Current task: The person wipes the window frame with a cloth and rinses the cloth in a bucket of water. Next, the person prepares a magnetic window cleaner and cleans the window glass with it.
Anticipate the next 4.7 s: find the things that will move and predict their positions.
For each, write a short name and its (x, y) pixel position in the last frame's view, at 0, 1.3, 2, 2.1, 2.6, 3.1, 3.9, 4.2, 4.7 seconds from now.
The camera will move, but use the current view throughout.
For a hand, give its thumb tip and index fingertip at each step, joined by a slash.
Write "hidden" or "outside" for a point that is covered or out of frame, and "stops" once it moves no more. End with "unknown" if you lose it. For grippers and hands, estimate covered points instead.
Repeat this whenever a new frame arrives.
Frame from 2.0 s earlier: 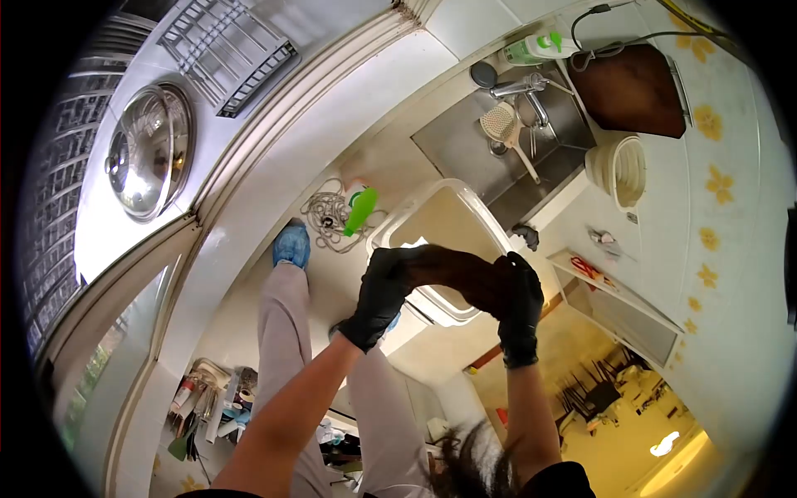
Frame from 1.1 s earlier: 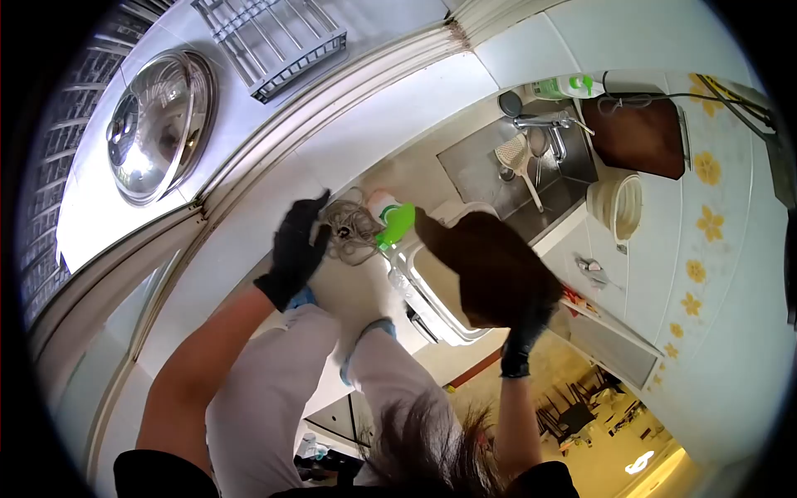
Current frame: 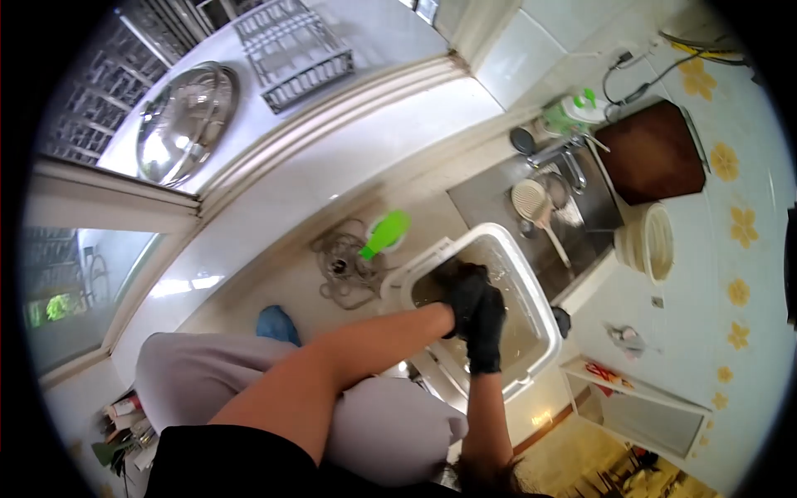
brown cloth: (451, 279) (472, 280) (489, 303) (484, 317) (467, 319) (577, 346) (477, 310) (525, 343) (603, 351)
left hand: (485, 286)/(492, 286) (495, 301)/(497, 291) (495, 312)/(498, 306) (482, 306)/(485, 297) (465, 306)/(453, 295) (558, 310)/(559, 299) (453, 301)/(448, 299) (501, 312)/(502, 308) (550, 358)/(588, 319)
right hand: (469, 289)/(470, 285) (488, 296)/(479, 289) (497, 295)/(499, 302) (514, 316)/(519, 322) (484, 309)/(499, 297) (593, 365)/(600, 355) (484, 339)/(484, 329) (540, 359)/(541, 346) (608, 381)/(635, 361)

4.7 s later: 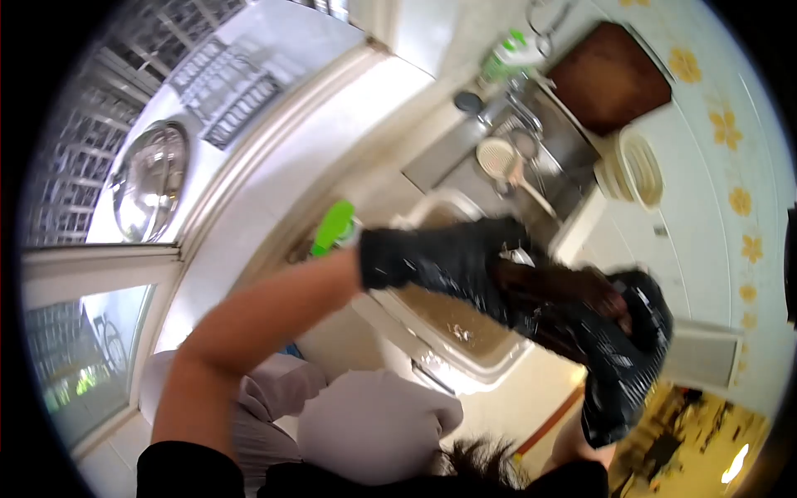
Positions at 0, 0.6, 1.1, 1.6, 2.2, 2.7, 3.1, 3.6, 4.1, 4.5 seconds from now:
brown cloth: (558, 293) (481, 279) (485, 284) (470, 295) (487, 284) (508, 308) (486, 292) (484, 280) (481, 276) (493, 283)
left hand: (503, 312)/(541, 260) (490, 266)/(487, 252) (459, 256)/(469, 261) (482, 281)/(485, 275) (494, 244)/(503, 272) (528, 296)/(530, 306) (498, 260)/(493, 265) (484, 239)/(482, 240) (468, 246)/(466, 246) (488, 257)/(477, 239)
right hand: (562, 327)/(592, 296) (456, 325)/(460, 309) (448, 298)/(463, 265) (446, 308)/(447, 300) (457, 314)/(447, 305) (468, 323)/(458, 325) (462, 289)/(456, 284) (453, 285)/(463, 274) (451, 294)/(468, 279) (465, 290)/(485, 280)

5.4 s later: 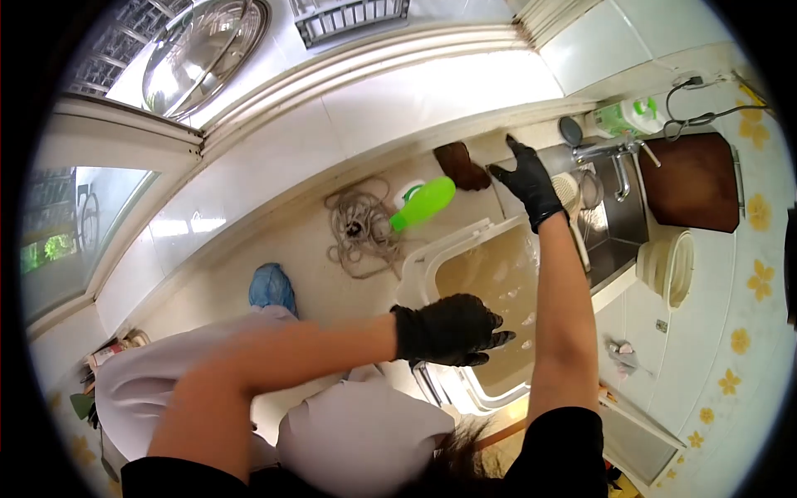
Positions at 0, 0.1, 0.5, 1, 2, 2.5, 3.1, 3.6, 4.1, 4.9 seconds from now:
blue and white magnetic cleaner half: hidden hidden hidden hidden (385, 379) (508, 337) (491, 329) (536, 376) (534, 352) (521, 338)
white magnetic cleaner half with cord: (427, 383) (427, 383) (427, 383) (424, 385) (430, 387) (423, 382) (423, 382) (423, 382) (423, 382) (431, 436)
left hand: (474, 354)/(508, 332) (453, 347)/(480, 328) (394, 349)/(404, 333) (434, 368)/(434, 355) (395, 385)/(407, 357) (510, 327)/(505, 312) (498, 322)/(500, 320) (537, 366)/(549, 336) (520, 343)/(551, 309) (514, 331)/(537, 297)
right hand: (492, 174)/(506, 146) (502, 173)/(518, 145) (460, 394)/(457, 374) (454, 391)/(453, 384) (436, 397)/(445, 393) (519, 388)/(525, 376) (549, 363)/(538, 340) (613, 454)/(612, 435) (468, 421)/(480, 417) (429, 446)/(435, 436)

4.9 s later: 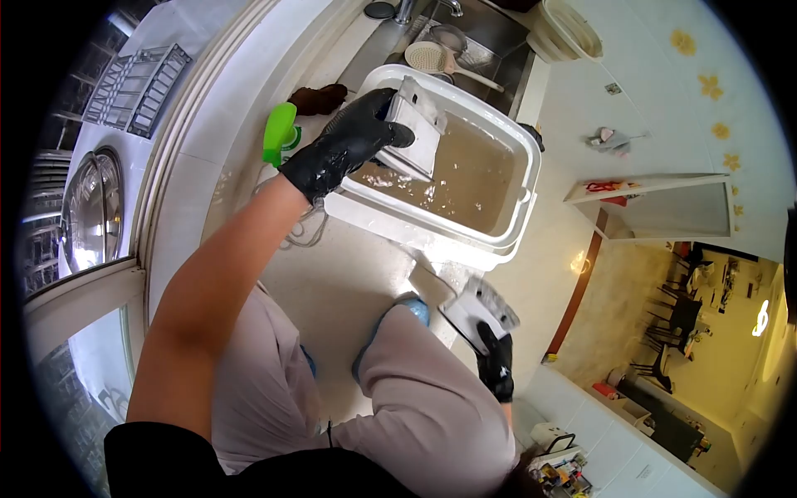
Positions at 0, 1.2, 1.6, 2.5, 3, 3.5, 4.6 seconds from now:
blue and white magnetic cleaner half: (412, 129) (333, 237) (327, 289) (316, 285) stops
white magnetic cleaner half with cord: (479, 312) (457, 187) (472, 172) (386, 207) (384, 203) (399, 196) (390, 186)
left hand: (412, 135)/(412, 103) (303, 221)/(324, 199) (320, 281)/(327, 276) (382, 211)/(395, 202) (377, 194)/(383, 202) (393, 192)/(395, 200) (387, 193)/(390, 196)
right hand: (484, 321)/(484, 310) (479, 181)/(473, 192) (495, 172)/(486, 184) (458, 239)/(468, 211) (489, 152)/(482, 145) (441, 82)/(446, 84) outside

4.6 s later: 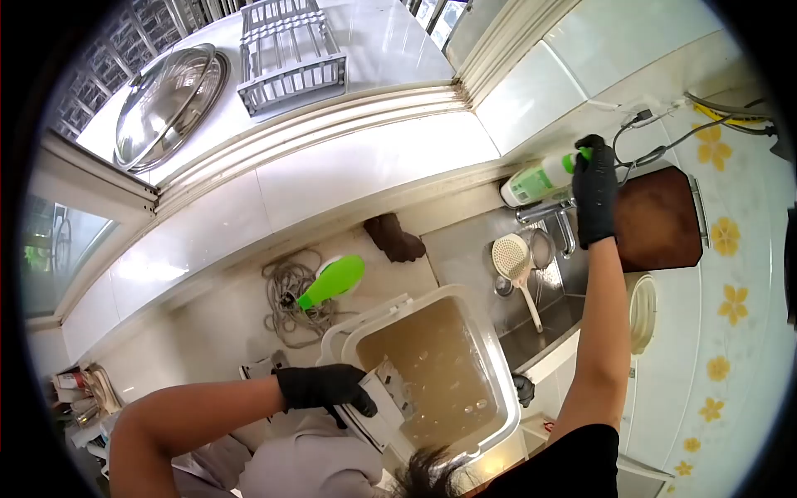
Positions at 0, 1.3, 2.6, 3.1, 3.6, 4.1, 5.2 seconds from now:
blue and white magnetic cleaner half: (264, 371) hidden (262, 370) (257, 384) (263, 401) (166, 308) (176, 339)
white magnetic cleaner half with cord: (377, 403) (465, 236) (343, 234) (330, 241) (55, 181) (142, 347) (135, 375)
dish soap bottle with green pump: (542, 181) (463, 190) hidden (483, 203) stops
left hand: (369, 414)/(372, 408) (462, 243)/(464, 228) (303, 268)/(331, 254) (255, 312)/(311, 256) unknown
right hand: (580, 156)/(584, 144) (482, 169)/(490, 181) (242, 409)/(230, 377) (249, 401)/(242, 373) (249, 390)/(206, 364) (99, 329)/(110, 255) (144, 355)/(133, 328)

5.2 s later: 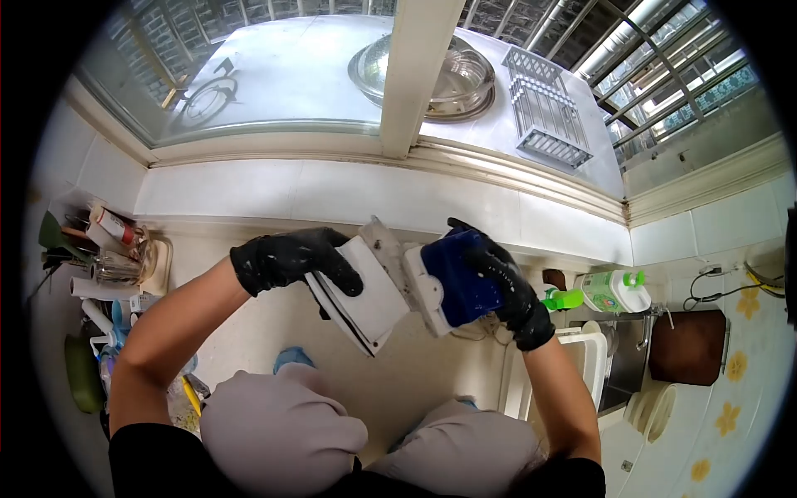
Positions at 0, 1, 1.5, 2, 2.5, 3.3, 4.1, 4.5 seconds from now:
blue and white magnetic cleaner half: (453, 281) (496, 256) (380, 198) (341, 99) (481, 107) hidden (575, 94) (575, 94)
white magnetic cleaner half with cord: (362, 289) (302, 201) (279, 173) (279, 173) (279, 173) (289, 177) (345, 137) (487, 149)
sliding glass window sash: (249, 68) (249, 68) (249, 68) (249, 68) (249, 68) outside outside outside
left hand: (347, 279)/(363, 278) (292, 198)/(298, 192) (267, 114)/(300, 155) (350, 139)/(375, 115) (402, 104)/(431, 131) (287, 162)/(248, 179) (384, 151)/(339, 93) (532, 149)/(550, 76)
right hand: (458, 279)/(449, 248) (494, 225)/(476, 210) (364, 151)/(348, 151) outside outside outside (628, 37)/(611, 28) (518, 162)/(489, 162)

